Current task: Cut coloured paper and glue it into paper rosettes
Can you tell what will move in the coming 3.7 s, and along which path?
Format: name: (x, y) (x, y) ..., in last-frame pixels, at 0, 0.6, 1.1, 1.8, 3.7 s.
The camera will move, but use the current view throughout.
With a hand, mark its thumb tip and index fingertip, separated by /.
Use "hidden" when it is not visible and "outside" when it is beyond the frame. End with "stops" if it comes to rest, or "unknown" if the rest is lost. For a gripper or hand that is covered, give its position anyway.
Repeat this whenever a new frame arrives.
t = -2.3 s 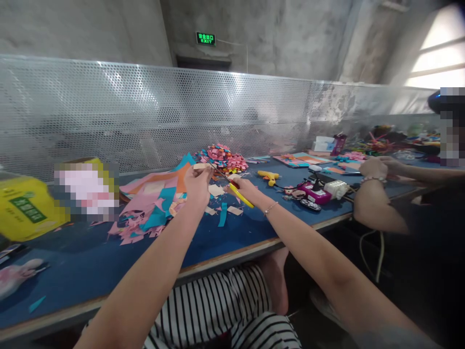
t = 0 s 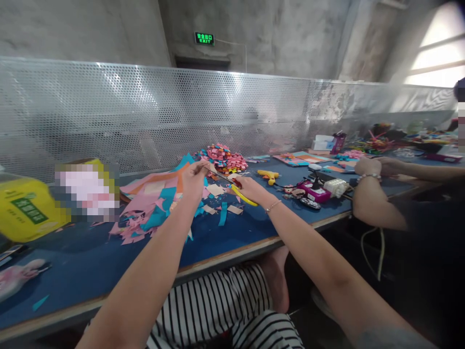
red and yellow scissors: (235, 185) (235, 185) (235, 185) (235, 185) (244, 194)
right hand: (226, 190)/(235, 189) (226, 190)/(236, 191) (225, 190)/(236, 191) (225, 190)/(236, 191) (240, 195)/(247, 186)

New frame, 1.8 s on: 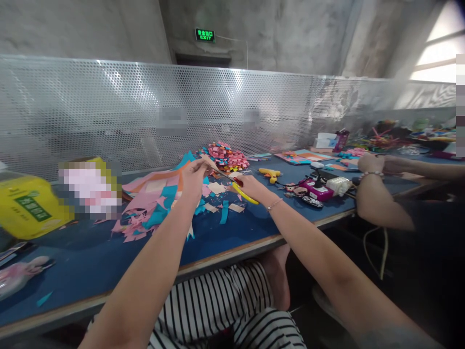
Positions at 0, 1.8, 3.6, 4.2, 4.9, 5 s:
red and yellow scissors: (236, 183) (246, 192) (249, 195) (249, 195) (253, 192) (253, 197)
yellow glue gun: (270, 174) (270, 174) hidden (261, 176) (270, 180) (270, 180)
beige paper strip: (208, 161) hidden hidden hidden (221, 219) (221, 220)
right hand: (226, 188)/(238, 189) (242, 193)/(248, 184) unknown

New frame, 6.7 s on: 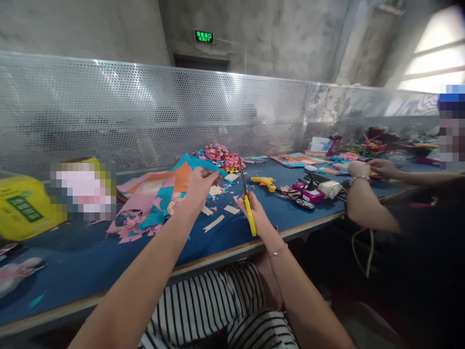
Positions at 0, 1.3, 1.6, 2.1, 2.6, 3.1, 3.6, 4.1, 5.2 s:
red and yellow scissors: (246, 199) (237, 203) (237, 202) (237, 202) (237, 201) (238, 200) (237, 202) stops
blue paper strip: (214, 172) (207, 178) (206, 177) (207, 176) (205, 177) (207, 173) (205, 169) (202, 168) (204, 171)
right hand: (237, 200)/(242, 203) (231, 208)/(237, 206) (231, 207)/(238, 205) (233, 208)/(237, 206) (233, 208)/(237, 206) (234, 208)/(238, 206) (233, 208)/(239, 208) stops

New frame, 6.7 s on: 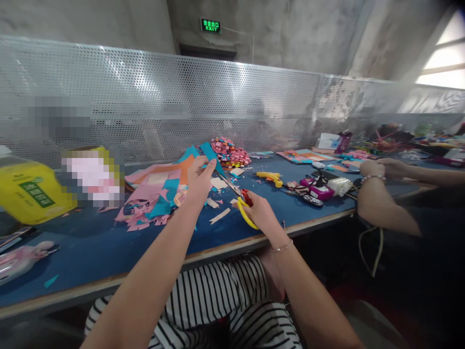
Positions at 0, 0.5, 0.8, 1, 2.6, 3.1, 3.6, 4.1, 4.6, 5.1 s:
yellow glue gun: (271, 177) (271, 177) (271, 177) (271, 177) (268, 175) (268, 163) (271, 174) (277, 177) stops
beige paper strip: (220, 215) (220, 215) (220, 215) (220, 215) (220, 215) (220, 215) (220, 215) (220, 221) (224, 202) (231, 179)
blue paper strip: (209, 152) (203, 154) (200, 154) (214, 156) (223, 210) (221, 215) (213, 208) (209, 212) (211, 202) (226, 177)
large blue paper sheet: (193, 154) (192, 153) (192, 152) (201, 159) stops
right hand: (236, 203)/(248, 206) (235, 205)/(244, 199) (250, 203)/(246, 195) (244, 197)/(243, 197) (269, 180)/(276, 181) (276, 171)/(271, 170) (275, 182)/(272, 173) (220, 216)/(226, 212) (227, 197)/(229, 194) (234, 175)/(236, 173)

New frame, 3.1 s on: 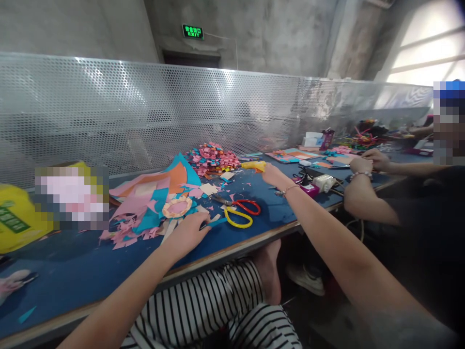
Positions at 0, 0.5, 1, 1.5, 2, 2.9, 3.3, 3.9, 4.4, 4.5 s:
red and yellow scissors: (236, 207) (236, 207) (236, 207) (236, 207) (236, 207) (234, 209) (214, 183) stops
yellow glue gun: (256, 167) (258, 178) (261, 182) stops
beige paper strip: (214, 219) (214, 219) (209, 231) (212, 212) (217, 188) (210, 193) (214, 222) (225, 219) (231, 215) (231, 215)
blue paper strip: (211, 224) (203, 218) (198, 223) (199, 212) (213, 186) (206, 189) (212, 225) (223, 210) (231, 210) (233, 211)
left hand: (210, 227)/(210, 229) (201, 224)/(201, 221) (198, 227)/(203, 221) (200, 214)/(204, 210) (218, 193)/(218, 184) (212, 200)/(203, 197) (215, 230)/(220, 230) (215, 225)/(228, 216) (216, 223)/(233, 215) (216, 228)/(232, 220)
right hand: (264, 174)/(260, 173) (264, 185)/(261, 177) (211, 225)/(217, 220) (217, 205)/(219, 201) (222, 183)/(223, 180) (240, 219)/(241, 208) (216, 186)/(219, 180) (230, 199)/(224, 198) (228, 209)/(227, 201) (229, 209)/(227, 200)

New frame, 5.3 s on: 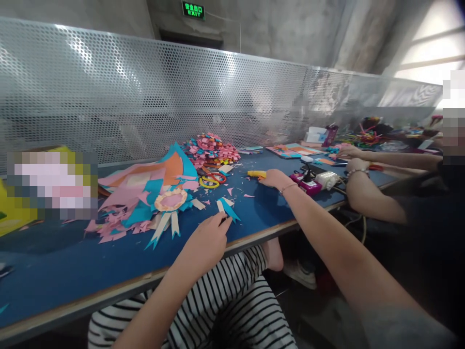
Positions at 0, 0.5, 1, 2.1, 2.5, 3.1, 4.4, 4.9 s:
yellow glue gun: (259, 174) (246, 165) (242, 187) (242, 188) (241, 183) (246, 170) (243, 187) (243, 184)
left hand: (223, 237)/(232, 233) (244, 237)/(236, 219) (244, 241)/(236, 222) stops
right hand: (260, 179)/(267, 180) (250, 177)/(250, 171) (246, 194)/(247, 186) (248, 193)/(248, 187) (247, 189)/(248, 183) (247, 179)/(253, 171) (248, 191)/(250, 187) (249, 188)/(250, 184)

